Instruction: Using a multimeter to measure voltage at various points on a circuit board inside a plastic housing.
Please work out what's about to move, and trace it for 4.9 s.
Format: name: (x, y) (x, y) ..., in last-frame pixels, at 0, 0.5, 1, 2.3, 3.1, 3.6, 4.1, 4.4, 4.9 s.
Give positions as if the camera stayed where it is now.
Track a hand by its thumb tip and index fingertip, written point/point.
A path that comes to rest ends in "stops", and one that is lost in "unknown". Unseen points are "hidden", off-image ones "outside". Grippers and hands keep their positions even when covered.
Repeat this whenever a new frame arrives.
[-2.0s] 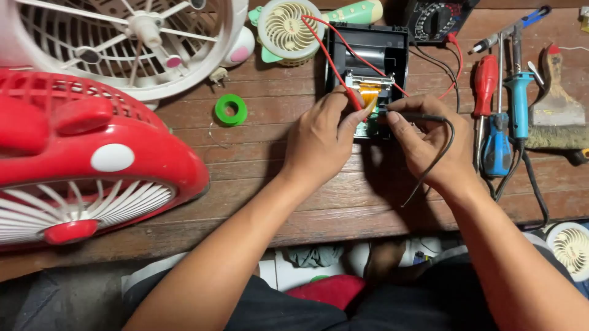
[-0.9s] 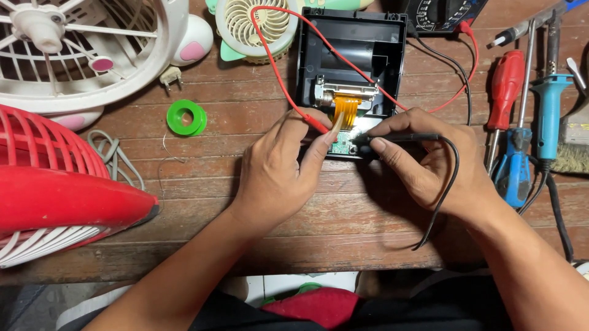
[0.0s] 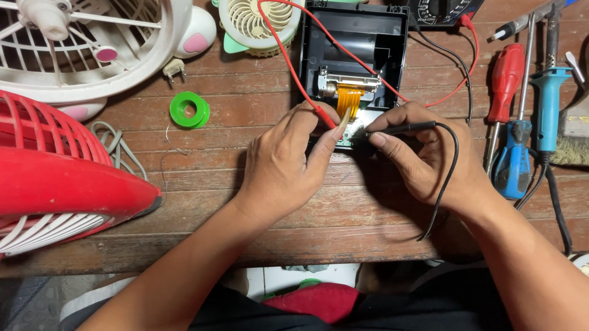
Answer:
black multimeter probe: (399, 130) (396, 134) (395, 133) (385, 142) (389, 157) (389, 157) (390, 160) stops
right hand: (374, 137)/(372, 130) (369, 142)/(367, 135) (370, 142)/(368, 136) (361, 149)/(362, 138) (362, 156)/(361, 145) (361, 157)/(359, 147) (361, 161)/(360, 148) stops

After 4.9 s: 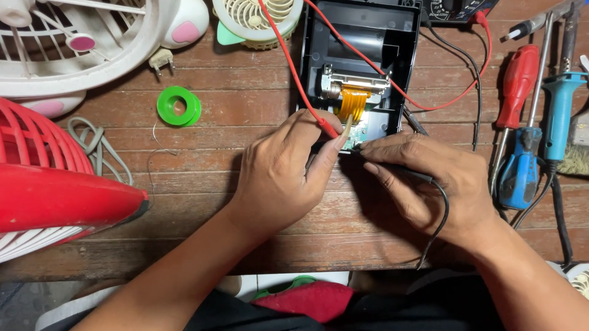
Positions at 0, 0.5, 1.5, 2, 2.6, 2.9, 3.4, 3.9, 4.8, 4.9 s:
red multimeter probe: (329, 129) (332, 130) (309, 119) (277, 99) (282, 116) (279, 115) (296, 112) (329, 139) (325, 134) (325, 133)
black multimeter probe: (399, 169) (398, 169) (424, 164) (434, 126) (432, 142) (428, 140) (440, 122) (425, 174) (395, 174) (395, 174)
black plastic housing with circuit board: (358, 75) (358, 75) (358, 75) (357, 78) (386, 82) (377, 80) (360, 81) stops
left hand: (337, 139)/(331, 131) (339, 141)/(332, 136) (324, 127)/(318, 120) (289, 101)/(291, 86) (299, 119)/(302, 119) (295, 119)/(297, 116) (312, 116)/(305, 112) (343, 148)/(334, 144) (336, 142)/(329, 137) (336, 142)/(329, 137)
right hand: (368, 169)/(365, 155) (368, 167)/(364, 153) (396, 159)/(384, 140) (382, 140)/(416, 120) (391, 148)/(410, 148) (388, 145)/(405, 147) (389, 136)/(415, 122) (407, 175)/(379, 142) (369, 171)/(364, 157) (369, 172)/(364, 158)

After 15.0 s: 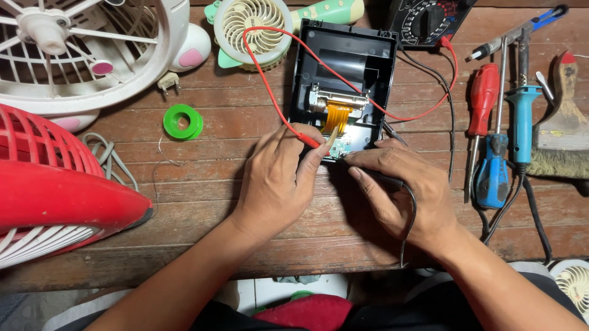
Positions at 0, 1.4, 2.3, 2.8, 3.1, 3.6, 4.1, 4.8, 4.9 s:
red multimeter probe: (310, 142) (309, 143) (310, 142) (311, 143) (310, 142) (308, 129) (358, 163) (370, 148) (375, 158)
black multimeter probe: (376, 176) (378, 175) (378, 175) (378, 175) (378, 174) (426, 145) (374, 159) (324, 148) (331, 155)
left hand: (321, 147)/(317, 144) (321, 148)/(316, 145) (321, 147)/(316, 145) (321, 147)/(316, 145) (321, 148)/(317, 145) (311, 140)/(315, 135) (341, 175)/(368, 137) (346, 159)/(372, 128) (357, 165)/(364, 190)
right hand: (352, 171)/(349, 161) (353, 172)/(349, 160) (354, 172)/(349, 160) (353, 172)/(348, 160) (355, 171)/(350, 159) (409, 152)/(415, 134) (361, 188)/(365, 183) (374, 165)/(372, 141) (385, 157)/(380, 136)

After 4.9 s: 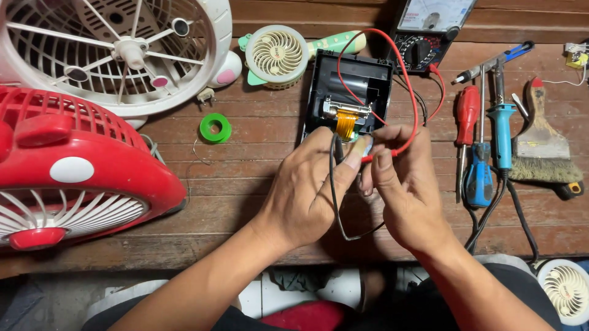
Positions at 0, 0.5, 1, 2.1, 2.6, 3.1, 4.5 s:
red multimeter probe: (373, 157) (412, 142) (390, 160) (379, 175) stops
black multimeter probe: (338, 151) (316, 142) (320, 139) (324, 145) stops
left hand: (358, 156)/(364, 181) (330, 134)/(336, 137) (335, 143)/(332, 139) (334, 150)/(331, 151) stops
right hand: (380, 155)/(377, 140) (425, 123)/(382, 125) (370, 161)/(364, 152) (359, 170)/(356, 164) (359, 171)/(356, 165) (357, 172)/(355, 165) (354, 173)/(352, 168)

